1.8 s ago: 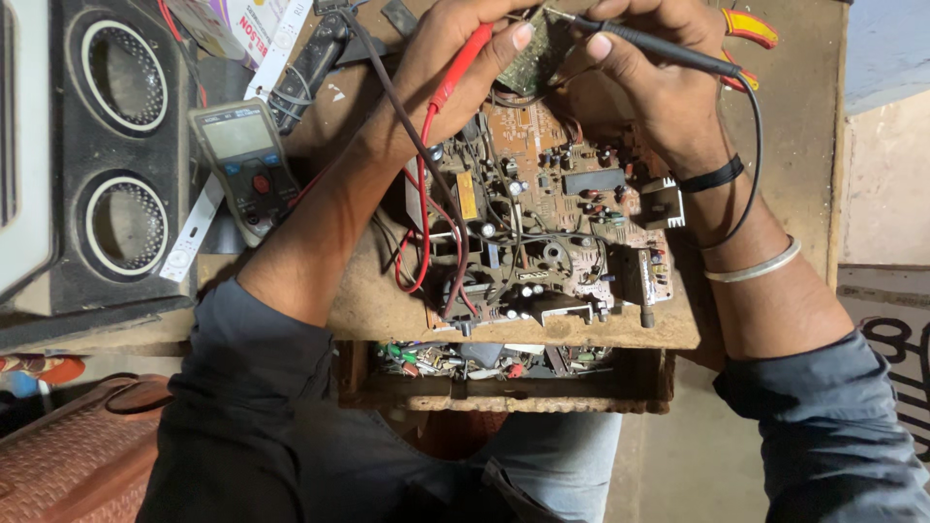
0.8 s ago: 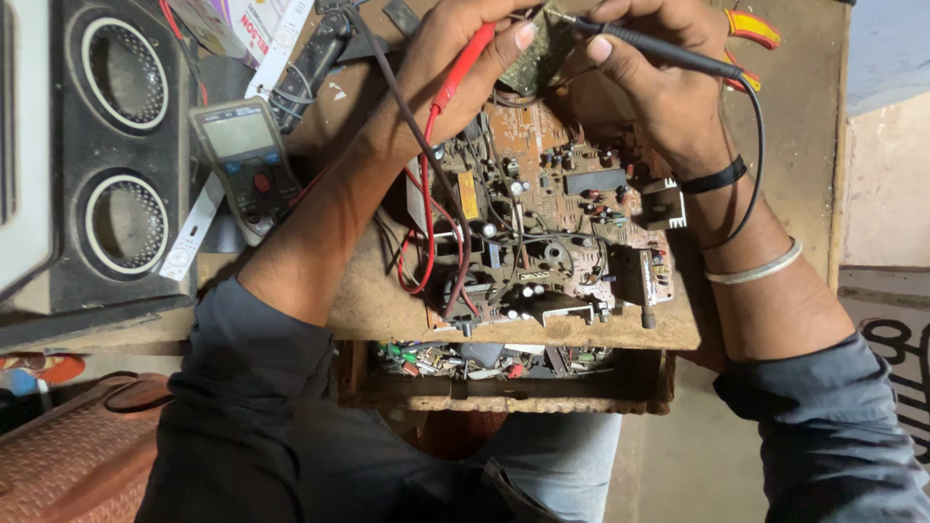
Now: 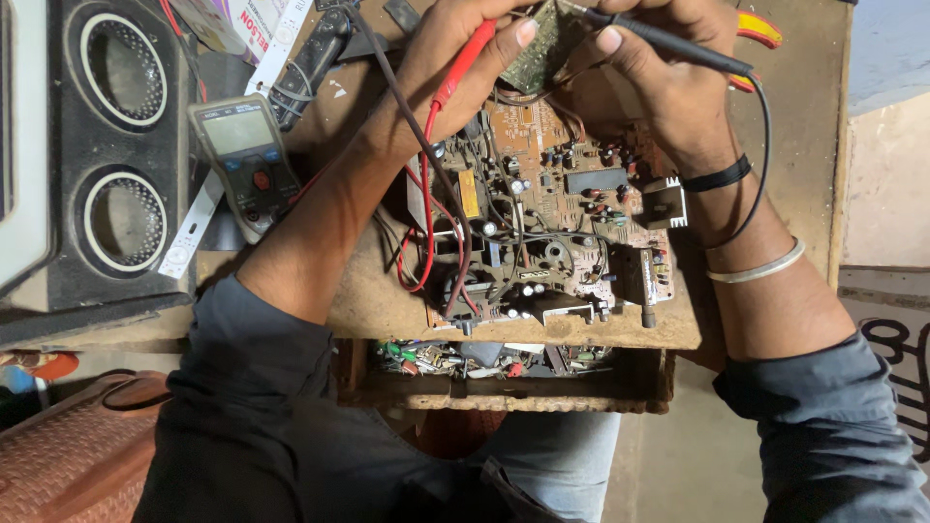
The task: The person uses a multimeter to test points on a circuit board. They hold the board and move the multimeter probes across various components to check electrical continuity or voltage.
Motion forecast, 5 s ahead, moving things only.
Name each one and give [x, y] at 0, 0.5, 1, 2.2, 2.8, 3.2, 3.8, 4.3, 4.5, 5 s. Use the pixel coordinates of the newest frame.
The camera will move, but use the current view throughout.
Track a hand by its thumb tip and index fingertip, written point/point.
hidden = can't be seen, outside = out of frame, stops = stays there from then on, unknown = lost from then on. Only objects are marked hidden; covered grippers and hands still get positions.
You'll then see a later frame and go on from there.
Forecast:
black multimeter probe: [676, 45] [674, 47] [673, 45] [668, 50] [651, 67] [659, 60] [640, 73] [633, 94] [639, 87] [650, 77]
left hand: [532, 31]/[544, 13] [530, 28]/outside [535, 24]/[531, 15] [527, 27]/[546, 9] [526, 20]/[515, 23] [526, 18]/[508, 22] [514, 11]/[508, 16] [520, 12]/outside [519, 13]/outside [519, 11]/[525, 3]
right hand: [599, 41]/[612, 18] [602, 31]/[614, 14] [598, 31]/[614, 13] [583, 51]/[593, 26] [581, 60]/[585, 34] [581, 60]/[583, 34] [569, 70]/[566, 42] [579, 78]/[566, 42] [580, 75]/[566, 40] [580, 54]/[567, 23]

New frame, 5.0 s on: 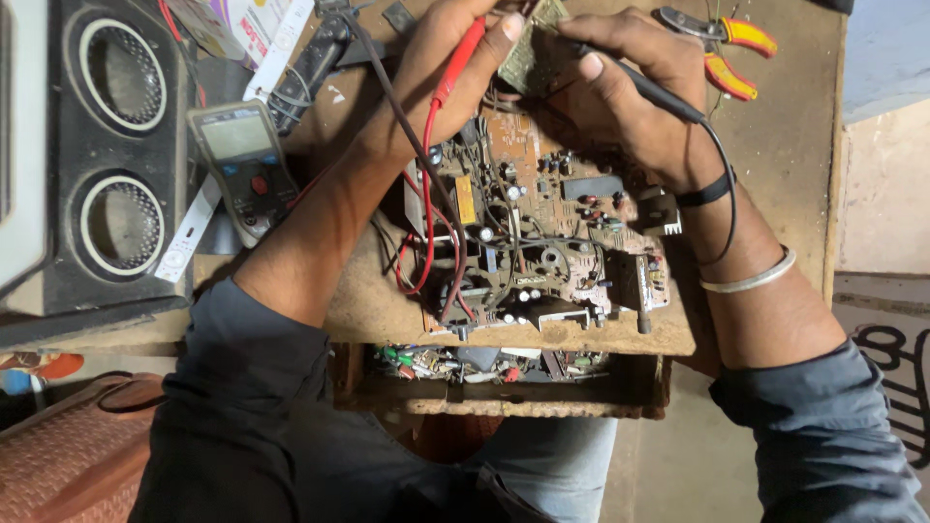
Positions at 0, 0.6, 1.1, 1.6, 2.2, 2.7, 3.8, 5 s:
left hand: [522, 23]/[528, 15] [531, 26]/outside [527, 26]/[521, 31] [526, 31]/[516, 39] [524, 29]/[507, 43] [516, 32]/[518, 35] stops

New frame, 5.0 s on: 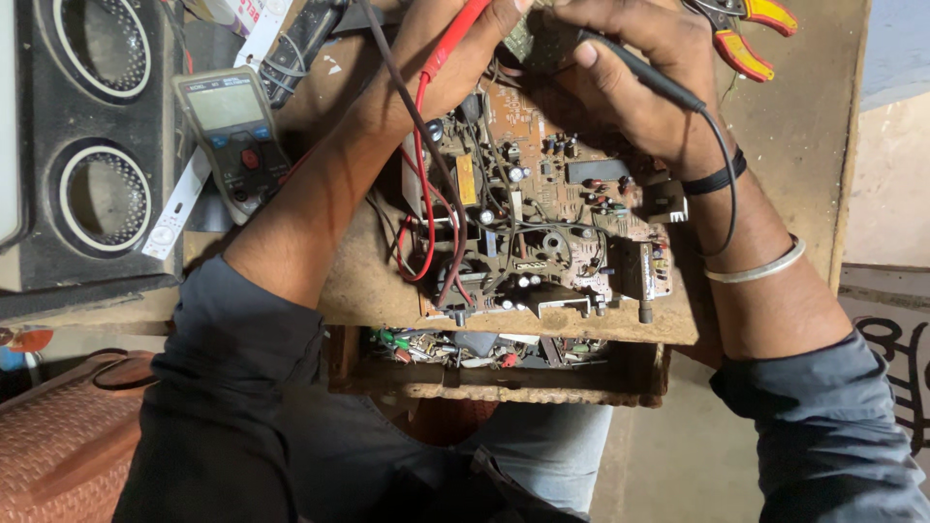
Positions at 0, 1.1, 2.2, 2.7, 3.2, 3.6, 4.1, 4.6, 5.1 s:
red multimeter probe: [456, 32] [480, 51] [486, 52] [492, 47] stops
small green circuit board: [538, 36] [543, 31] [538, 36] [541, 24] [545, 9] [547, 8] outside [548, 6] [542, 12]
left hand: [525, 0]/[518, 8] [539, 41]/[514, 22] [536, 50]/[511, 34] [539, 50]/[526, 9] [545, 51]/outside [541, 49]/outside [544, 50]/outside [550, 74]/outside [550, 75]/outside
right hand: [588, 40]/[578, 5] [591, 38]/[581, 13] [574, 59]/[561, 23] [582, 57]/[566, 13] [576, 62]/[566, 17] [580, 60]/[565, 12] [574, 64]/[561, 26] [581, 65]/[563, 39] [580, 59]/[565, 46]

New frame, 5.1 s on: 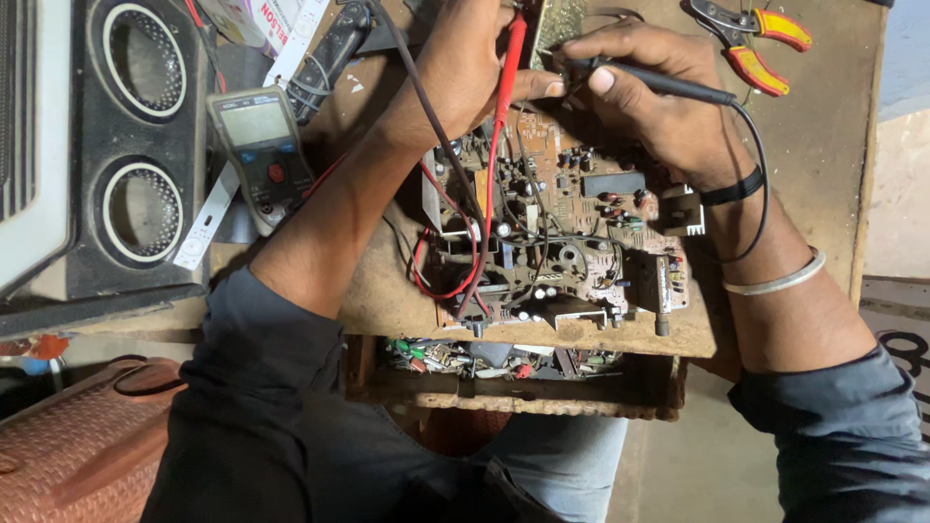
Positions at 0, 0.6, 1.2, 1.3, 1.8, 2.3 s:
red multimeter probe: [510, 64] [512, 63] [512, 63] [518, 66] [506, 56] [474, 32]
black multimeter probe: [667, 84] [671, 87] [664, 86] [664, 92] [696, 65] [703, 61]
small green circuit board: [558, 32] [564, 30] [563, 30] [569, 32] [564, 47] [547, 49]
left hand: [564, 91]/outside [561, 92]/[537, 28] [554, 90]/[543, 22] [554, 90]/[544, 12] [550, 45]/[531, 26] [516, 6]/[501, 21]
right hand: [594, 77]/[580, 64] [593, 75]/[578, 59] [588, 77]/[574, 59] [589, 78]/[578, 57] [628, 33]/[620, 20] [639, 27]/[632, 29]

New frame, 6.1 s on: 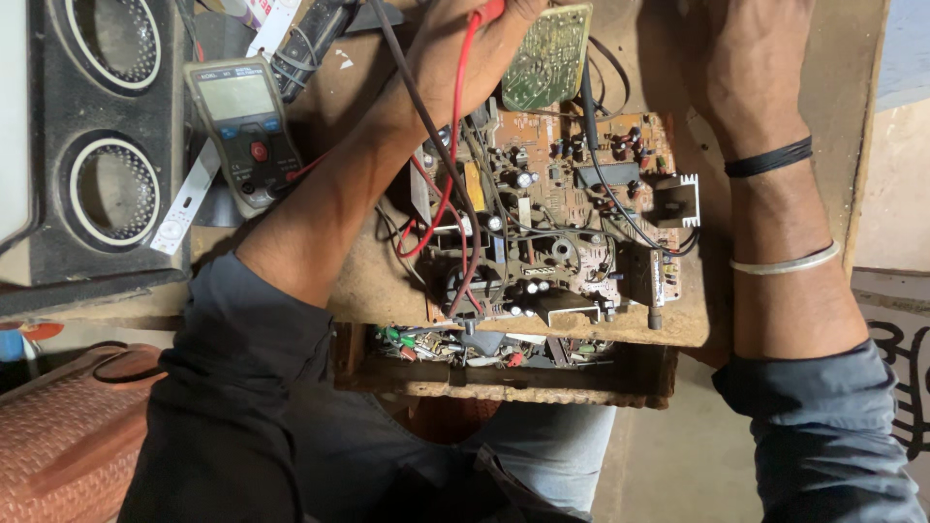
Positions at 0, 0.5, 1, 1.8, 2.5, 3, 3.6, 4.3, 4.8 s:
red multimeter probe: [490, 9] hidden hidden [521, 84] [500, 55] [506, 70] [514, 62] stops
red and yellow wire cutters: hidden hidden hidden [604, 57] [575, 36] [616, 38] [651, 60] hidden hidden

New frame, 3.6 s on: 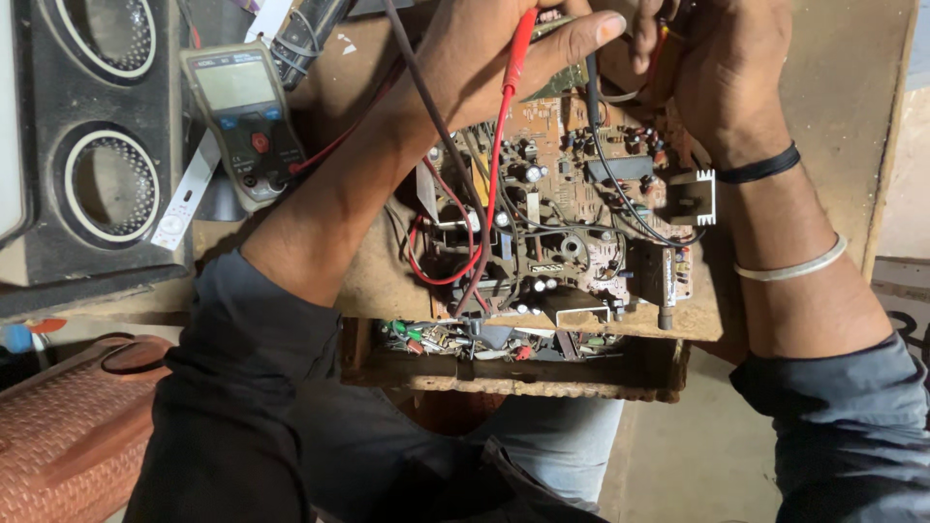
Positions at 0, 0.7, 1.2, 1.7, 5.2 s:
red multimeter probe: [519, 49] [519, 49] [518, 53] [519, 52] [518, 6]
left hand: [607, 31]/[576, 32] [605, 35]/[574, 35] [603, 40]/[574, 37] [607, 40]/[573, 43] outside/[545, 17]
right hand: outside/[673, 30] outside/[692, 30] outside/[683, 47] outside/[661, 28] [641, 24]/[634, 13]

